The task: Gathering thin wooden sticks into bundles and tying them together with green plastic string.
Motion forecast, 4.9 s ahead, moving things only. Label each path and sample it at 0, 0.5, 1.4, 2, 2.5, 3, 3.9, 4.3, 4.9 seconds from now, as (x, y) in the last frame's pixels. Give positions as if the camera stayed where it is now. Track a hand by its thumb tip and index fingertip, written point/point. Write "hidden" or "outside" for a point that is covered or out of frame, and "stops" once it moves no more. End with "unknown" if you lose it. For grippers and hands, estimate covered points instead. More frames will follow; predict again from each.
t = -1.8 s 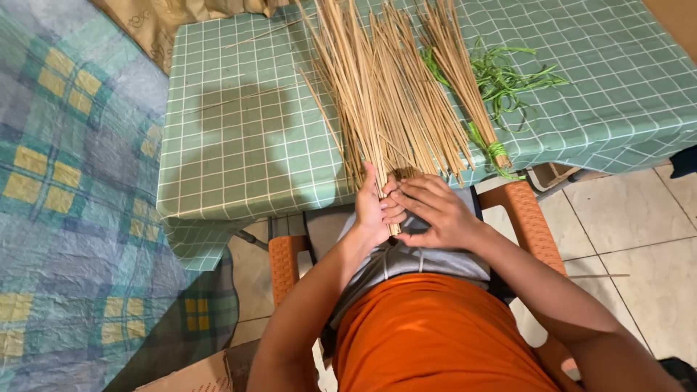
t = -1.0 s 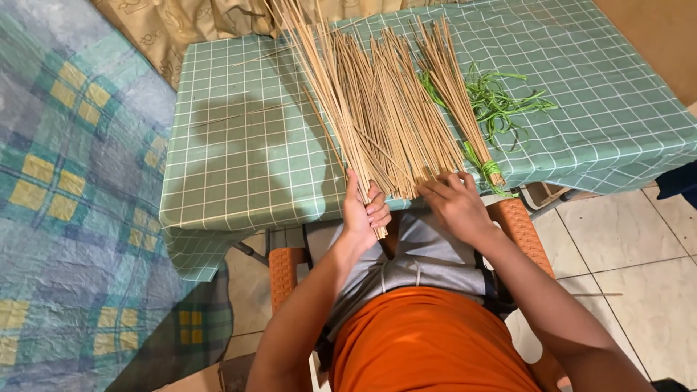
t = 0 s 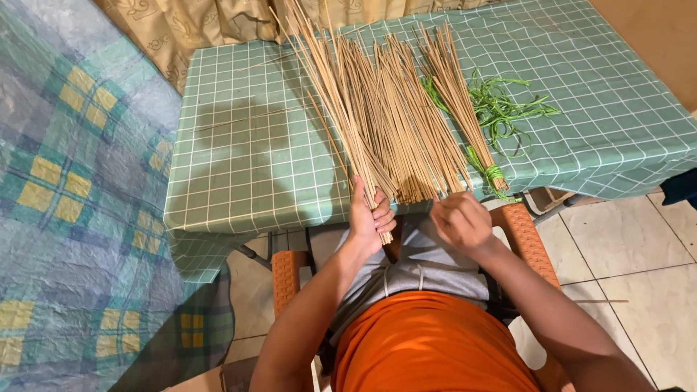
bunch of thin wooden sticks: (341, 114) (356, 116) (363, 122) (352, 121) (351, 120) (353, 117) (354, 120) (353, 121) (349, 125)
thin wooden stick: hidden hidden hidden hidden hidden hidden (398, 150) (373, 161) (381, 153)
left hand: (352, 178)/(375, 203) (363, 176)/(389, 200) (361, 180)/(389, 209) (353, 175)/(380, 205) (351, 175)/(379, 203) (354, 175)/(380, 204) (354, 178)/(382, 202) (376, 172)/(394, 191) (383, 180)/(389, 191)
right hand: (436, 206)/(437, 212) (393, 251)/(398, 260) (400, 250)/(402, 223) (414, 199)/(411, 190) (418, 199)/(420, 198) (420, 200)/(422, 200) (413, 234)/(410, 230) (398, 255)/(396, 253) (390, 264)/(390, 261)

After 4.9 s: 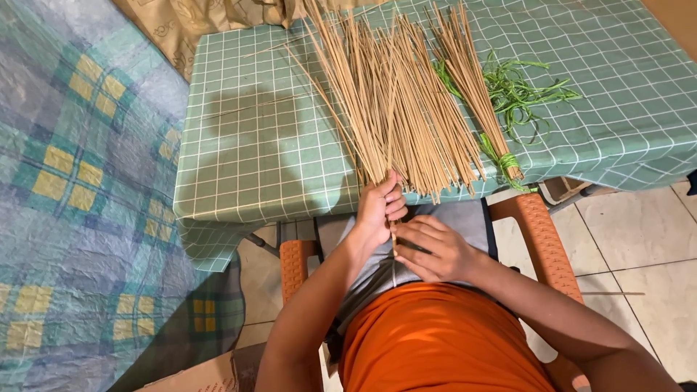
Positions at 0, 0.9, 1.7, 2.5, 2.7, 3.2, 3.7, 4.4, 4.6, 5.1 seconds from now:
bunch of thin wooden sticks: (358, 113) (372, 116) (441, 120) (376, 114) (372, 114) (336, 122) (355, 124) (342, 122) (344, 120) (350, 121)
thin wooden stick: (391, 142) (396, 125) (490, 117) (403, 140) (397, 144) hidden hidden hidden hidden hidden
left hand: (392, 170)/(399, 181) (391, 166)/(397, 196) (435, 195)/(422, 224) (399, 168)/(412, 187) (398, 168)/(407, 196) (380, 159)/(376, 192) (404, 172)/(385, 200) (392, 168)/(378, 195) (391, 167)/(378, 195) (398, 172)/(383, 199)
right hand: (399, 256)/(399, 253) (397, 252)/(410, 212) (450, 177)/(438, 174) (412, 220)/(409, 221) (410, 223)/(406, 228) (409, 265)/(416, 241) (411, 260)/(425, 241) (411, 245)/(416, 246) (406, 248)/(411, 247) (408, 251)/(409, 235)

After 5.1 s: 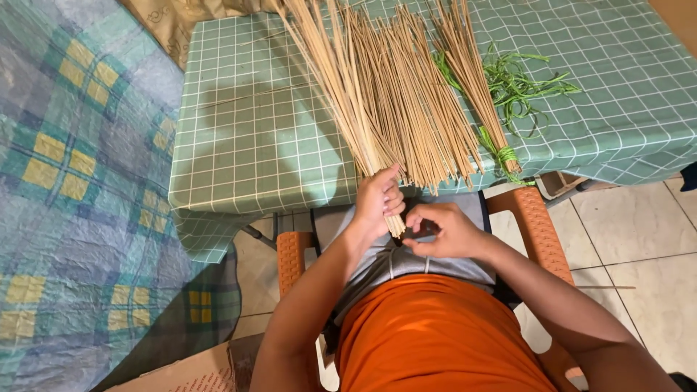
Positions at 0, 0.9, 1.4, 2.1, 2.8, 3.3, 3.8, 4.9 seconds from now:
bunch of thin wooden sticks: (348, 111) (371, 116) (395, 119) (386, 112) (389, 99) (382, 109) (390, 101) (370, 92)
left hand: (396, 164)/(380, 191) (414, 174)/(400, 197) (424, 177)/(406, 203) (393, 160)/(407, 198) (386, 159)/(403, 197) (380, 156)/(400, 195) (375, 160)/(406, 196) (372, 155)/(388, 180)
right hand: (405, 243)/(406, 227) (407, 242)/(413, 194) (416, 237)/(422, 194) (403, 230)/(412, 191) (405, 233)/(408, 192) (403, 236)/(406, 196) (413, 207)/(427, 160) (412, 161)/(410, 144)

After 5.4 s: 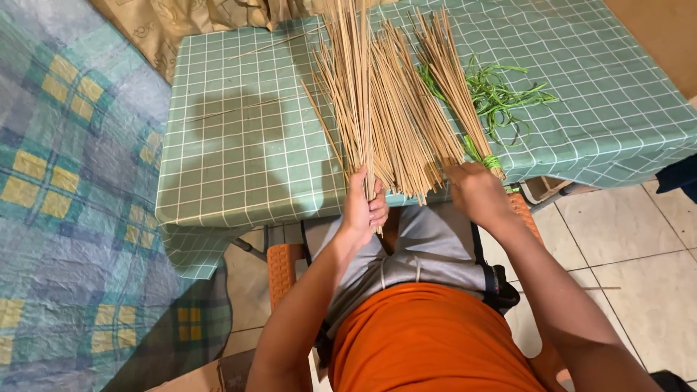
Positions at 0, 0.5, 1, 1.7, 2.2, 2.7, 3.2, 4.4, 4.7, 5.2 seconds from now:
bunch of thin wooden sticks: (359, 109) (360, 110) (359, 111) (338, 109) (343, 109) (344, 106) (354, 110) (345, 114) (336, 116) (347, 115)
right hand: (455, 187)/(449, 176) (431, 177)/(433, 173) (433, 194)/(435, 202) (384, 243)/(385, 236) (411, 217)/(413, 186) (429, 185)/(426, 185) (420, 204)/(423, 211) (396, 235)/(404, 219) (419, 195)/(416, 190) (414, 212)/(413, 210)

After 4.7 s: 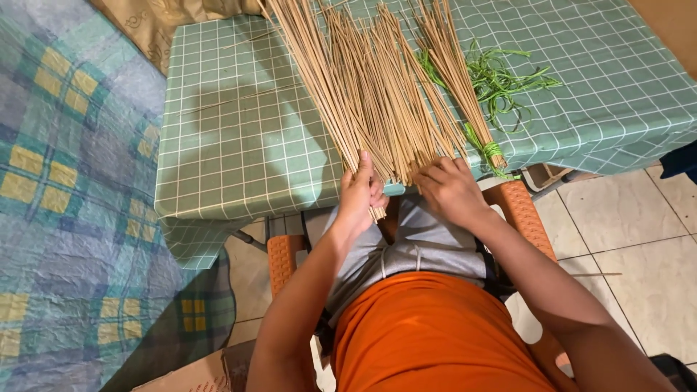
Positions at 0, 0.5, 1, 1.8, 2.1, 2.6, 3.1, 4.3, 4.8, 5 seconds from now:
bunch of thin wooden sticks: (333, 103) (344, 102) (322, 100) (330, 101) (331, 99) (341, 99) (339, 101) (347, 102) (329, 98) (328, 101)
thin wooden stick: hidden hidden hidden hidden (417, 98) (374, 130) hidden hidden hidden hidden
left hand: (361, 148)/(368, 173) (363, 151)/(379, 172) (363, 151)/(372, 173) (345, 151)/(366, 174) (348, 151)/(367, 173) (372, 154)/(382, 171) (374, 154)/(376, 180) (380, 159)/(379, 187) (376, 158)/(374, 160) (373, 158)/(376, 160)
right hand: (419, 183)/(416, 179) (413, 200)/(412, 198) (378, 238)/(376, 222) (430, 181)/(429, 173) (440, 165)/(442, 169) (408, 210)/(409, 212) (382, 227)/(386, 228) (389, 235)/(405, 225) (490, 382)/(561, 382) (501, 384)/(551, 368)

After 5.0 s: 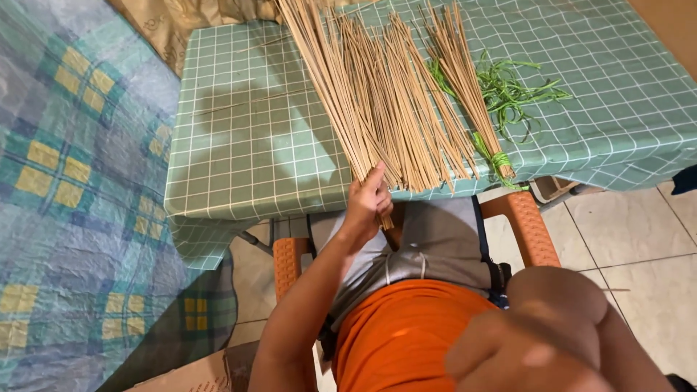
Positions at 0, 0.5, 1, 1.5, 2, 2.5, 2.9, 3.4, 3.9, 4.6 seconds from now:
bunch of thin wooden sticks: (340, 107) (342, 106) (343, 105) (362, 107) (363, 108) (349, 113) (347, 112) (359, 114) (362, 116) (377, 112)
thin wooden stick: hidden hidden hidden hidden hidden hidden (416, 105) (388, 137) (377, 145) hidden
left hand: (383, 164)/(385, 166) (381, 158)/(376, 185) (381, 158)/(377, 185) (390, 164)/(391, 188) (373, 162)/(392, 192) (357, 160)/(381, 189) (358, 160)/(380, 187) (384, 163)/(403, 174) (394, 167)/(399, 184) (401, 175)/(401, 193)
right hand: outside/(561, 382) (425, 203)/(420, 184) (435, 183)/(434, 185) (402, 235)/(403, 236) (399, 232)/(407, 225) (425, 187)/(421, 184) (440, 184)/(440, 182) (418, 212)/(421, 214) (408, 232)/(409, 233) (403, 128)/(402, 136)

